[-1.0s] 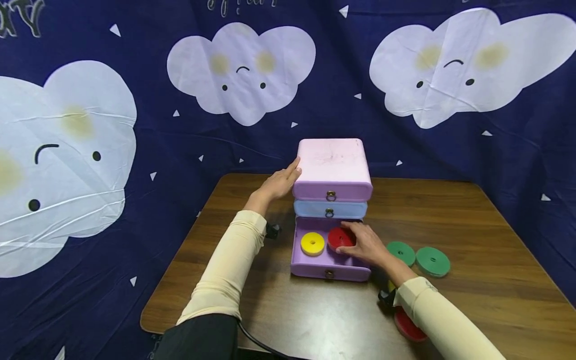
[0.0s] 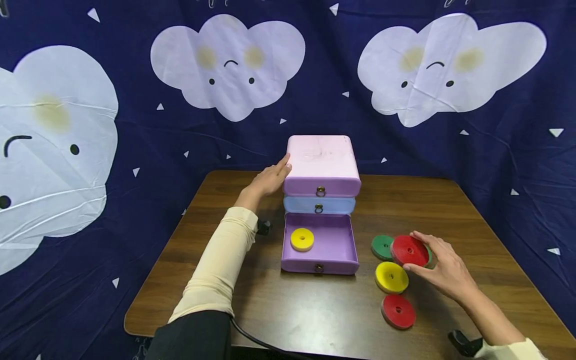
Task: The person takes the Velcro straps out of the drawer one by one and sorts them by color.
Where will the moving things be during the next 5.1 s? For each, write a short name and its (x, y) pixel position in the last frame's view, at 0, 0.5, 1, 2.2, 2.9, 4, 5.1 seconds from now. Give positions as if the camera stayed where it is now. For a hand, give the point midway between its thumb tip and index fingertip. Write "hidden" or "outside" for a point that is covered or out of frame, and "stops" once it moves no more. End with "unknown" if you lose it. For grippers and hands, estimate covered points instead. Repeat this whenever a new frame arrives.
red Velcro strap roll: (409, 251) (438, 299) (437, 320) (432, 322) stops
right hand: (410, 252) (440, 297) (438, 318) (421, 271) (336, 231) (303, 237) (299, 243)

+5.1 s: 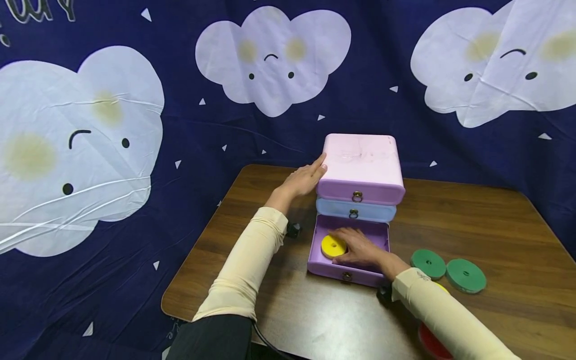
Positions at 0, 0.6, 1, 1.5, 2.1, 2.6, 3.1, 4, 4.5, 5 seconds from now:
yellow Velcro strap roll: (334, 246) (338, 240) (358, 235) (439, 258) (486, 307) (482, 313) stops
right hand: (331, 248) (335, 242) (357, 237) (437, 259) (483, 303) (480, 310) (477, 309) (426, 284) (358, 294) (345, 286)

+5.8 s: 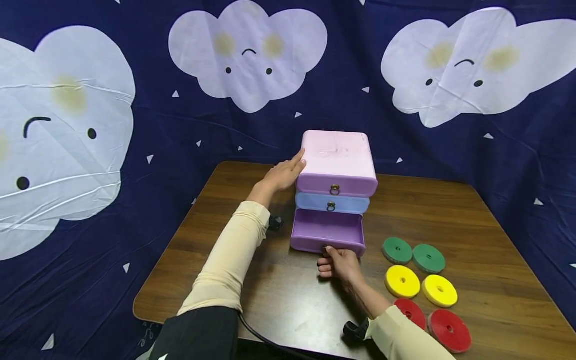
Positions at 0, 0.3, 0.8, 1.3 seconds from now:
purple plastic drawer: (328, 232) (329, 225) (329, 220) (329, 217)
right hand: (326, 252) (327, 240) (328, 227) (329, 222)

